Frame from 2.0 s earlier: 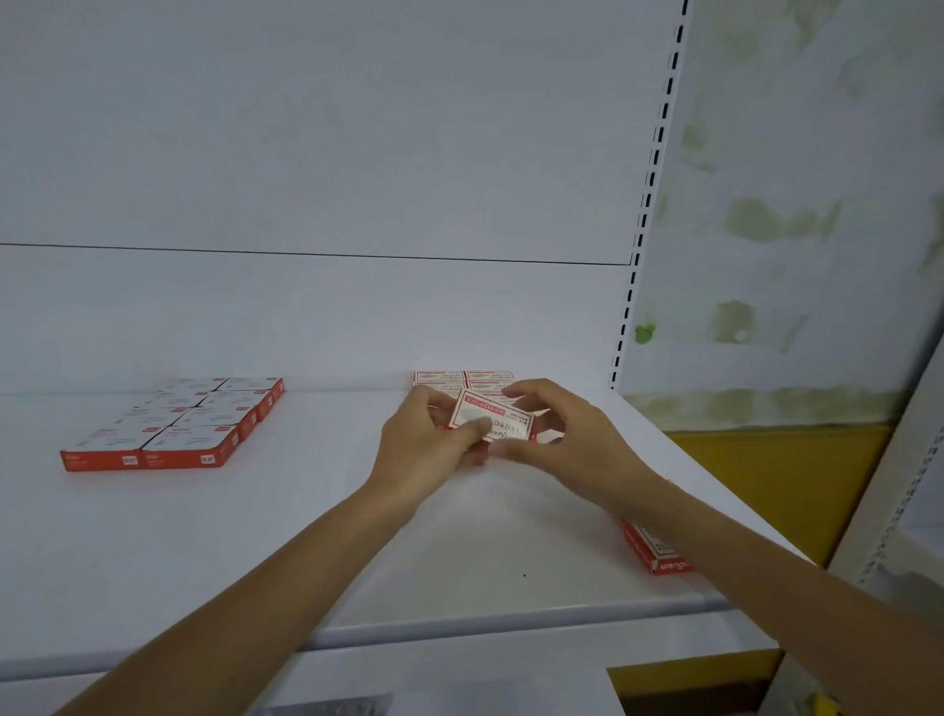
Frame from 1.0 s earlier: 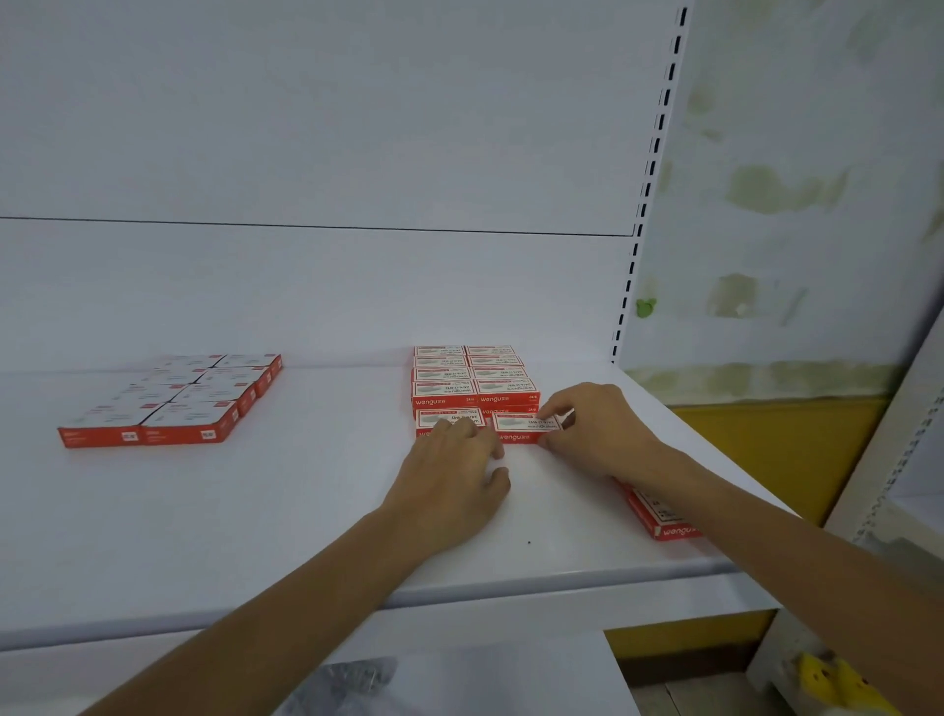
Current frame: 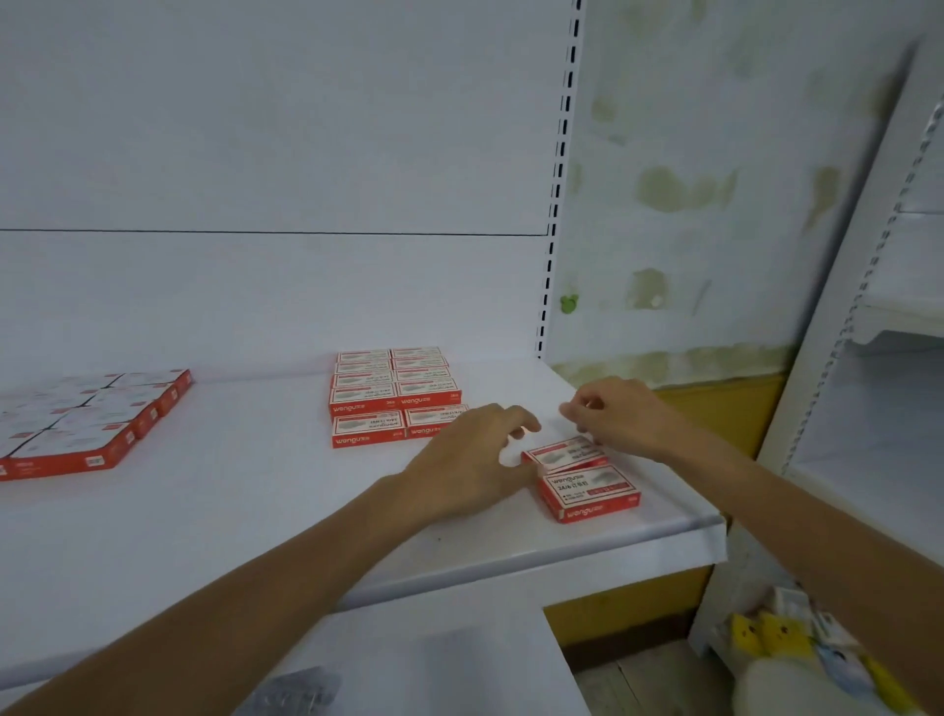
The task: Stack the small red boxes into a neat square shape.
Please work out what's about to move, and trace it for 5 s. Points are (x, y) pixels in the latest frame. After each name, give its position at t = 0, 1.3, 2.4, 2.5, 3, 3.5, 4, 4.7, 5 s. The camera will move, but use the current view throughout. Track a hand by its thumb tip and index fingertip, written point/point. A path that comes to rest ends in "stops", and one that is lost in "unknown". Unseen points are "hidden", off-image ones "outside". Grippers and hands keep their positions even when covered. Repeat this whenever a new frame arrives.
small red and white staple box: (566, 455) (431, 361) (367, 417) stops
small red and white staple box: (588, 492) (588, 492) (588, 492) (588, 492) (588, 492) (588, 492) (537, 459) (479, 412) (460, 379)
left hand: (548, 456)/(542, 419) (406, 380)/(394, 342) (343, 459)/(338, 435) (343, 459)/(338, 435) (347, 461)/(349, 444) (592, 506)/(560, 452) (577, 476)/(534, 424) (498, 445)/(464, 365) (475, 413)/(436, 344)
right hand: (557, 403)/(570, 428) (449, 385)/(451, 328) (382, 423)/(385, 400) (379, 420)/(385, 398) (379, 426)/(386, 387) (550, 405)/(553, 422) (518, 433)/(525, 432) (461, 439)/(477, 363) (471, 399)/(480, 352)

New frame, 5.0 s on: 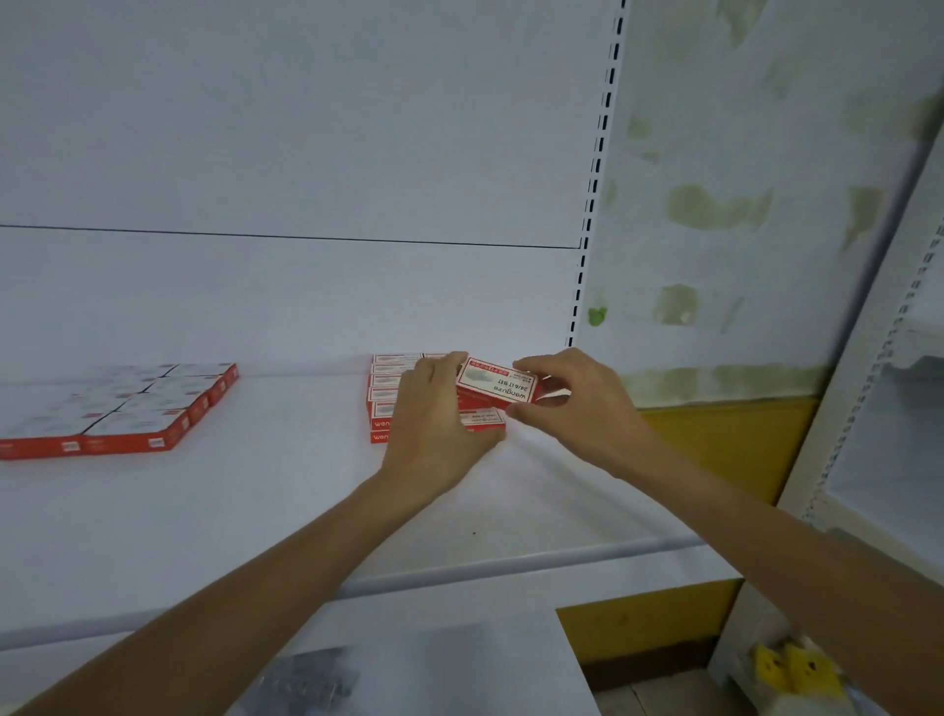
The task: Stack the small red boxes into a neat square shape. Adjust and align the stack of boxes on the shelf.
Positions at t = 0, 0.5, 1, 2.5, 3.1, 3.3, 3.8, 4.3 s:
small red and white staple box: (496, 382) (487, 400) (471, 410) stops
left hand: (508, 416)/(472, 348) (463, 409)/(455, 381) (412, 436)/(406, 427) (128, 401)/(128, 370) (60, 412)/(104, 359) (87, 455)/(99, 364) (104, 450)/(113, 372) (113, 455)/(112, 366)
right hand: (505, 402)/(514, 358) (501, 409)/(497, 377) (483, 420)/(479, 400) (172, 379)/(174, 387) (140, 376)/(179, 370) (129, 383)/(159, 374) (150, 391)/(156, 395) (184, 386)/(169, 401)

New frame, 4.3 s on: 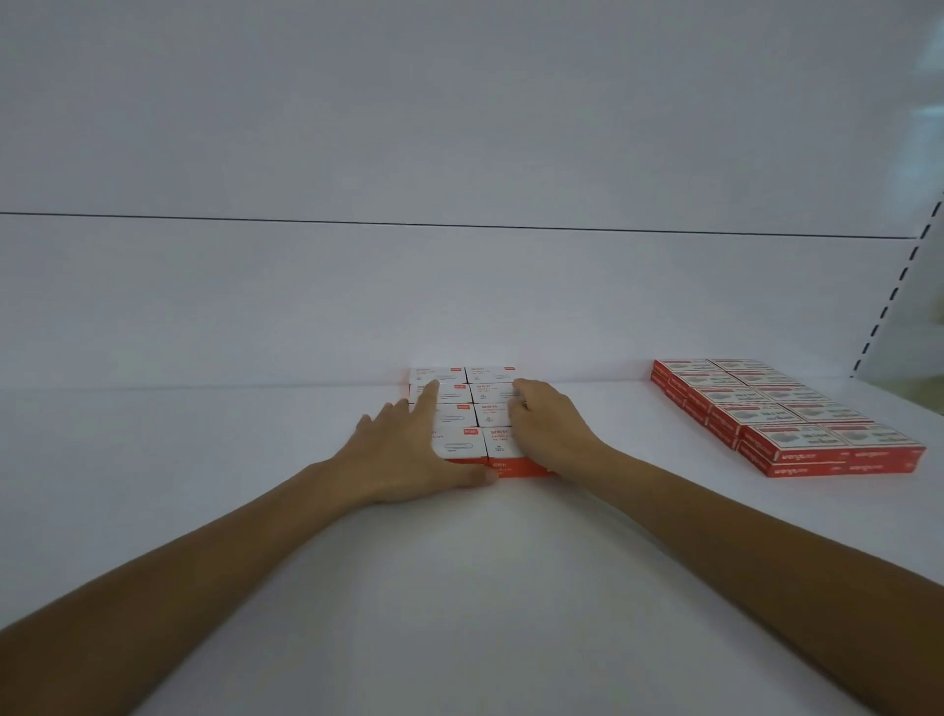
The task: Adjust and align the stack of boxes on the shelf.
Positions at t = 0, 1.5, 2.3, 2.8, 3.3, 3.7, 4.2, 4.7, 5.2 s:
left hand: (499, 478)/(438, 373) (478, 468)/(433, 369) (494, 450)/(438, 356) (728, 366)/(660, 333) (762, 366)/(682, 347) (787, 380)/(695, 355) (778, 372)/(712, 359) (867, 442)/(772, 378) (803, 466)/(708, 419)
right hand: (518, 398)/(512, 415) (475, 470)/(511, 379) (480, 458)/(513, 367) (729, 340)/(730, 292) (770, 373)/(760, 372) (753, 382)/(742, 380) (766, 371)/(744, 369) (815, 391)/(786, 381) (865, 455)/(833, 391)

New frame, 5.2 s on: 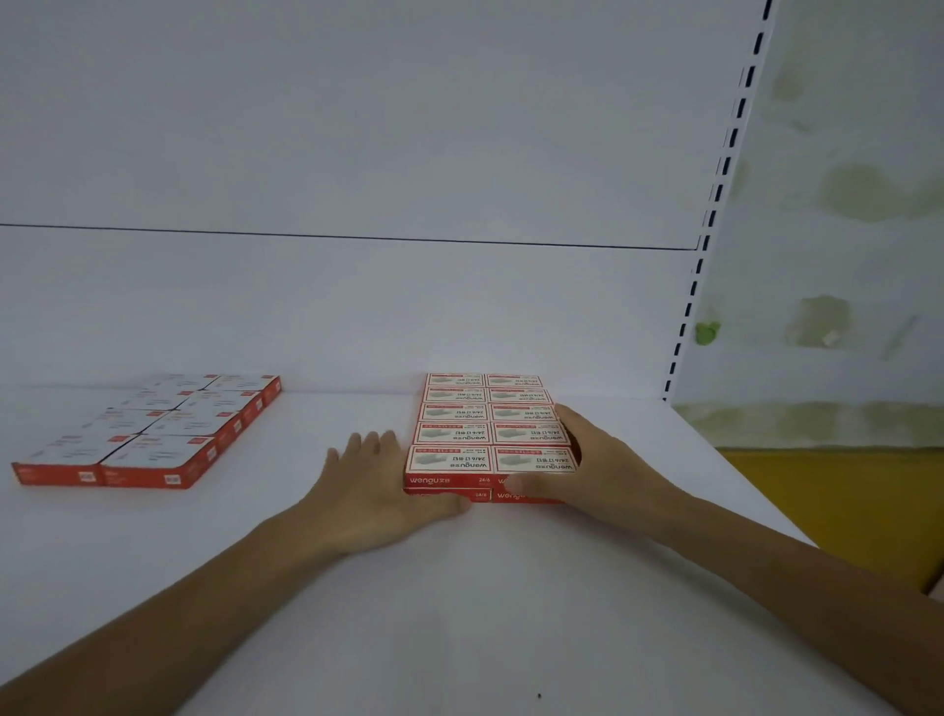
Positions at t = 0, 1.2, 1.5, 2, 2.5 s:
left hand: (469, 491)/(427, 436) (458, 492)/(429, 470) (465, 494)/(451, 450) (492, 437)/(478, 418) (470, 376)/(445, 377)
right hand: (493, 482)/(512, 411) (498, 504)/(512, 422) (494, 505)/(506, 420) (505, 406)/(511, 399) (505, 401)/(511, 397)

